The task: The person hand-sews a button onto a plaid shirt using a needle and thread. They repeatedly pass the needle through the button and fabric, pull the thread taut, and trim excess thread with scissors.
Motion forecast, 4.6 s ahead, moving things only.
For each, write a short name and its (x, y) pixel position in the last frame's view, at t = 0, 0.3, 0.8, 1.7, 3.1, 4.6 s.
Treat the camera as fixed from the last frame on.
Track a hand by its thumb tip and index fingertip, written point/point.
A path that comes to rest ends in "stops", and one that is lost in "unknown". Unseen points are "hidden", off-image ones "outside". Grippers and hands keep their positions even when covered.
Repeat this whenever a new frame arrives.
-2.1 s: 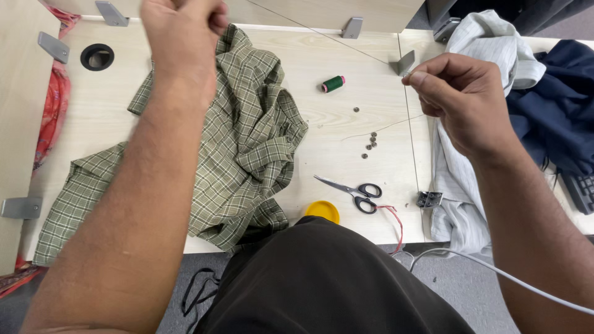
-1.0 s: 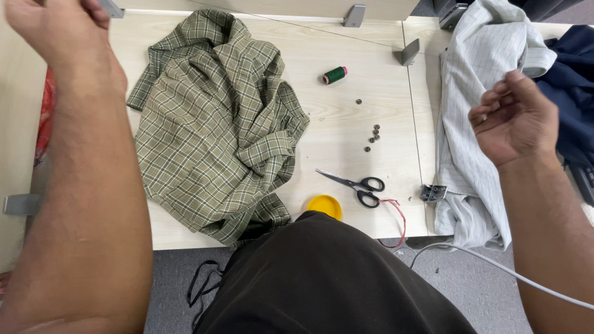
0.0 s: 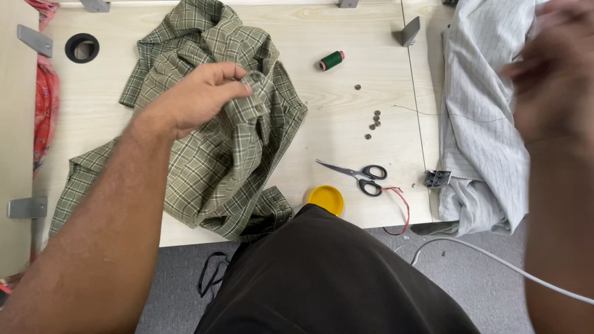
green plaid shirt: (221, 130) (212, 140) (211, 128) (222, 139) (211, 140) (174, 131)
needle with thread: (506, 88) (284, 116) (281, 109) (361, 111) (509, 75) (367, 88)
small dark button: (368, 136) (368, 136) (368, 136) (368, 136) (368, 136) (320, 92)
left hand: (247, 92)/(251, 86) (249, 54)/(250, 45) outside/(247, 16) (254, 98)/(252, 85) (279, 117)/(277, 115) (314, 99)/(312, 98)
right hand: (485, 50)/(488, 34) (270, 126)/(283, 119) (261, 109)/(266, 112) (344, 129)/(347, 122) (502, 73)/(504, 66) (335, 91)/(331, 97)

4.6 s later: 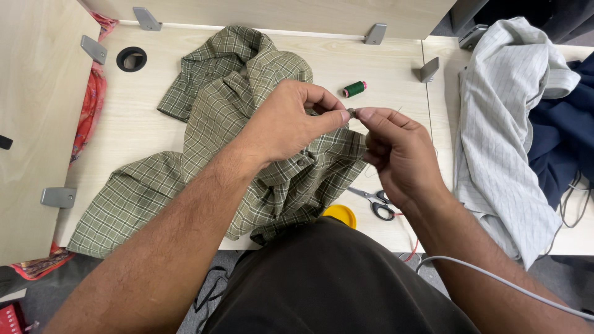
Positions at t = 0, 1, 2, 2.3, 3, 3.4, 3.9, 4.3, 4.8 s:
green plaid shirt: (237, 139) (236, 136) (237, 139) (245, 153) (250, 154) (250, 154) (250, 158) (244, 150) (241, 149)
needle with thread: (397, 111) (361, 109) (376, 102) (384, 92) (354, 122) (349, 124) (338, 139) (329, 138) (329, 136)
small dark button: (352, 112) (349, 113) (346, 113) (349, 107) (327, 129) stops
left hand: (346, 118)/(342, 116) (342, 116)/(341, 117) (346, 115)/(342, 117) (328, 109)/(332, 104) (320, 126)/(321, 119) (322, 129)/(319, 114) (320, 127)/(315, 111) (317, 124)/(312, 107) (321, 126)/(318, 111)
right hand: (366, 112)/(361, 117) (358, 111)/(356, 113) (355, 114)/(351, 118) (356, 103)/(350, 112) (332, 130)/(331, 135) (331, 128)/(332, 128) (343, 141)/(334, 140) (334, 146)/(337, 142) (333, 143)/(338, 141)

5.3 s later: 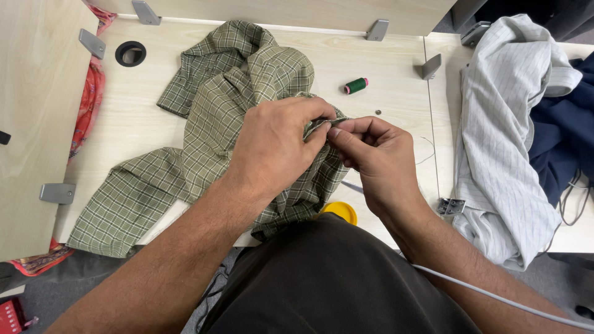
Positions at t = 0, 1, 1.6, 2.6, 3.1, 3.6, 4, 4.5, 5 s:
needle with thread: (329, 128) (326, 109) (325, 99) hidden hidden (543, 93) (319, 125) (315, 121) (318, 120)
left hand: (330, 126)/(333, 113) (323, 125)/(326, 113) (323, 125)/(323, 119) (309, 119)/(308, 111) (309, 122)/(308, 115) (305, 120)/(304, 110) (304, 121)/(305, 109) (306, 121)/(308, 107) (314, 123)/(314, 112)
right hand: (335, 133)/(335, 132) (336, 110)/(330, 111) (330, 91)/(324, 101) unknown

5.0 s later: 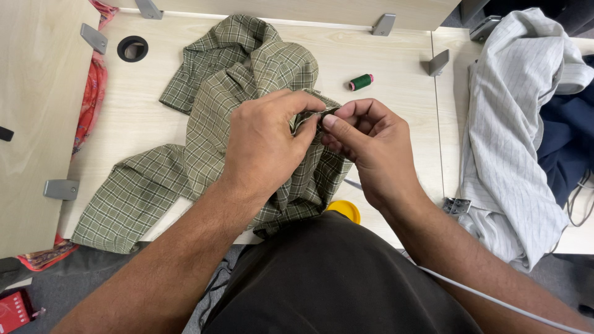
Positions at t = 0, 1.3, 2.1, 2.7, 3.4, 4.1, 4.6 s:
green plaid shirt: (230, 137) (235, 138) (239, 139) stops
needle with thread: (322, 117) (328, 101) (538, 97) (562, 131) (347, 118) (330, 117) (331, 130)
left hand: (318, 120)/(318, 108) (324, 122)/(327, 112) (314, 123)/(316, 113) (316, 125)/(318, 116) (318, 131)/(318, 118) (319, 136)/(321, 122) (323, 140)/(326, 114)
right hand: (329, 122)/(338, 115) (333, 98)/(328, 108) (553, 83)/(549, 85) (589, 112)/(584, 109) (345, 126)/(342, 123) (340, 117)/(332, 119) (336, 133)/(332, 127)

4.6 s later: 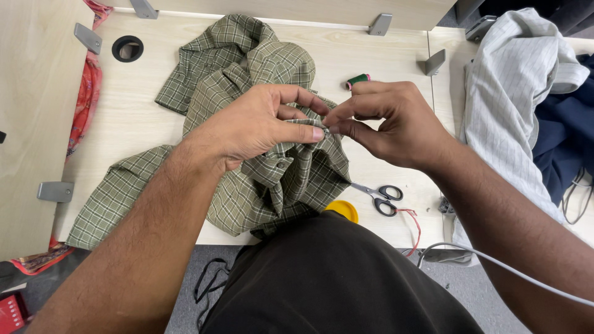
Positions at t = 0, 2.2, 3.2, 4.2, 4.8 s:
needle with thread: (329, 128) hidden (405, 95) stops
small dark button: (325, 132) (315, 118) (305, 115) (306, 121) (307, 123)
black-handled scissors: (374, 193) (374, 193) (372, 183) (362, 183) (361, 181)
left hand: (321, 138)/(324, 112) (315, 125)/(316, 117) (303, 124)/(304, 112) (308, 130)/(308, 114) (307, 133)/(308, 122)
right hand: (334, 131)/(330, 125) (582, 15)/(590, 15) (379, 191)/(379, 174) (381, 207)/(364, 186) (384, 204)/(366, 182)

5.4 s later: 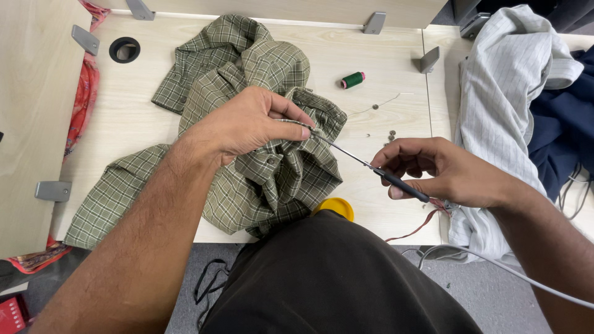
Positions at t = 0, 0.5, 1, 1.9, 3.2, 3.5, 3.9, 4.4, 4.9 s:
small dark button: (311, 130) (311, 129) (309, 124) (309, 124) (308, 126) (304, 125) (300, 122) (297, 123) (291, 119)
black-handled scissors: (373, 168) (376, 168) (379, 166) (374, 166) (370, 154) (380, 156) (364, 174) stops
left hand: (308, 137)/(310, 127) (308, 136)/(312, 126) (307, 134)/(311, 123) (307, 133)/(310, 123) (307, 133)/(311, 124) (302, 134)/(307, 124) (298, 132)/(307, 117) (295, 132)/(307, 113) (288, 127)/(299, 110)
right hand: (391, 192)/(372, 170) (397, 191)/(375, 169) (392, 195)/(378, 169) (389, 192)/(378, 170) (389, 178)/(377, 151) (393, 187)/(384, 153) (372, 188)/(374, 172) (326, 140)/(315, 126) (365, 118)/(360, 123)

